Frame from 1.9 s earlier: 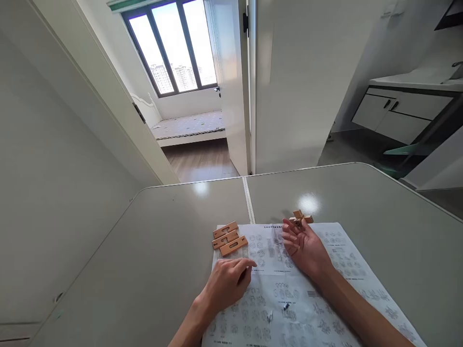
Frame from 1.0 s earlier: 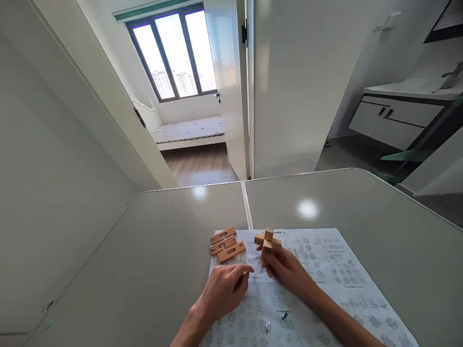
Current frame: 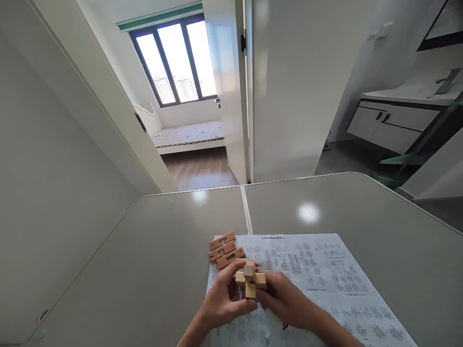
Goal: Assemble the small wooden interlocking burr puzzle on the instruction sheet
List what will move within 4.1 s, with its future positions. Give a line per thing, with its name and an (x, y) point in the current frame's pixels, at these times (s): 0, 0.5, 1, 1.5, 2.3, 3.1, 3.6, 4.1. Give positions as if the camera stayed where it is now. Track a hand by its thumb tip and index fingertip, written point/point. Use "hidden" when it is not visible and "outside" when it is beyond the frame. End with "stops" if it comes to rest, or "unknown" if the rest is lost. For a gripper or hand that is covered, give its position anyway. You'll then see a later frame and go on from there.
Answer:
left hand: (257, 306)/(259, 269) (257, 320)/(263, 272) (261, 313)/(260, 267) (261, 296)/(252, 257) (258, 292)/(250, 258) (261, 293)/(248, 257) (258, 291)/(249, 256) (259, 302)/(248, 256)
right hand: (249, 288)/(260, 303) (249, 301)/(256, 311) (249, 293)/(262, 312) (256, 277)/(253, 277) (256, 278)/(249, 279) (254, 276)/(250, 280) (258, 278)/(248, 271) (259, 277)/(253, 269)

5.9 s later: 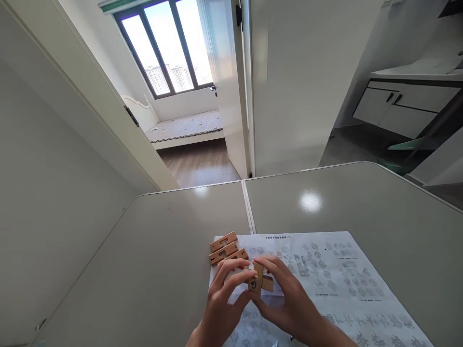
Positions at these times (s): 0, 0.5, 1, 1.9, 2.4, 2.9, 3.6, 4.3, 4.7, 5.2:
left hand: (247, 283)/(254, 274) (250, 280)/(251, 276) (247, 280)/(251, 275) (248, 286)/(254, 278) (254, 294)/(255, 264) (258, 295)/(258, 269) (255, 292)/(261, 266) (255, 292)/(262, 272) stops
right hand: (258, 292)/(253, 263) (257, 297)/(251, 267) (258, 299)/(251, 263) (258, 297)/(253, 266) (259, 297)/(255, 268) (259, 299)/(255, 270) (261, 289)/(253, 269) (256, 294)/(248, 271) (254, 298)/(248, 272) (254, 300)/(249, 272)

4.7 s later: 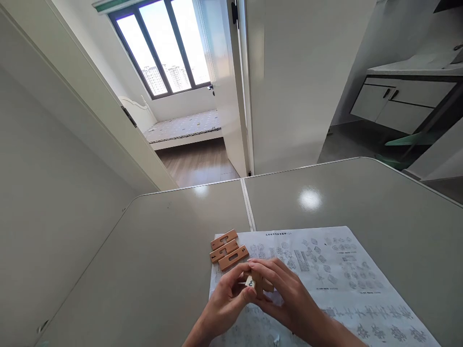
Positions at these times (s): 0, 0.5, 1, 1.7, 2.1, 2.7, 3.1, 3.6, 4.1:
light wooden burr puzzle: (258, 283) (258, 283) (258, 285) (260, 277) (264, 278) (268, 254) (268, 255) (267, 254) (261, 273)
light notched wooden piece: hidden hidden hidden (254, 277) (249, 277) (237, 260) (244, 268) (243, 269) hidden
left hand: (256, 289)/(263, 270) (256, 289)/(263, 271) (254, 284)/(263, 268) (250, 270)/(260, 265) (244, 265)/(258, 264) (237, 262)/(237, 258) (245, 269)/(244, 269) (244, 270)/(242, 270) (252, 283)/(248, 264)
right hand: (254, 294)/(248, 268) (255, 296)/(249, 268) (256, 295)/(249, 267) (262, 284)/(252, 260) (265, 276)/(250, 265) (268, 261)/(261, 251) (268, 261)/(262, 252) (267, 260)/(263, 256) (267, 267)/(262, 281)

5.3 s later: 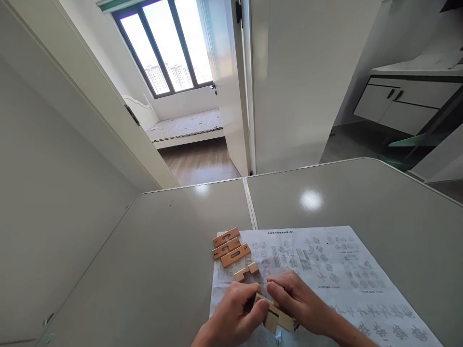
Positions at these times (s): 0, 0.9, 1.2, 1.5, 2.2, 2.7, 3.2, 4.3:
light wooden burr puzzle: (275, 314) (279, 314) (279, 314) (282, 318) (275, 310) (260, 306) (261, 296) (257, 308)
light notched wooden piece: hidden hidden hidden hidden hidden (267, 288) (262, 272) (257, 275)
left hand: (268, 302)/(252, 315) (271, 319)/(272, 315) (272, 325)/(272, 316) (276, 335)/(268, 318) (264, 312)/(264, 311) (264, 309)/(254, 307) (263, 296)/(256, 295) (256, 287)/(252, 298)
right hand: (265, 286)/(287, 303) (265, 282)/(285, 302) (265, 284)/(284, 305) (262, 290)/(282, 318) (267, 285)/(279, 328) (259, 289)/(280, 303) (265, 270)/(262, 275) (262, 280)/(255, 278)

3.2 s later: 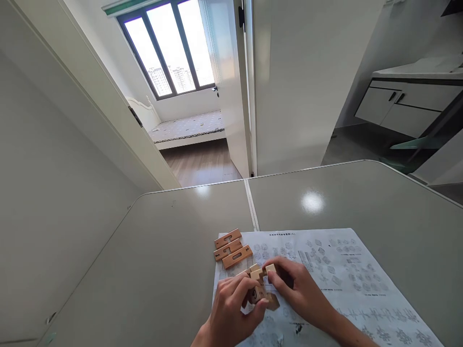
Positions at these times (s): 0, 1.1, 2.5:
light wooden burr puzzle: (263, 297) (259, 309) (253, 280)
left hand: (265, 297)/(258, 296) (258, 288)/(254, 299) (255, 279)/(257, 275)
right hand: (267, 271)/(264, 276) (264, 281)/(257, 279) (265, 280)/(255, 272)

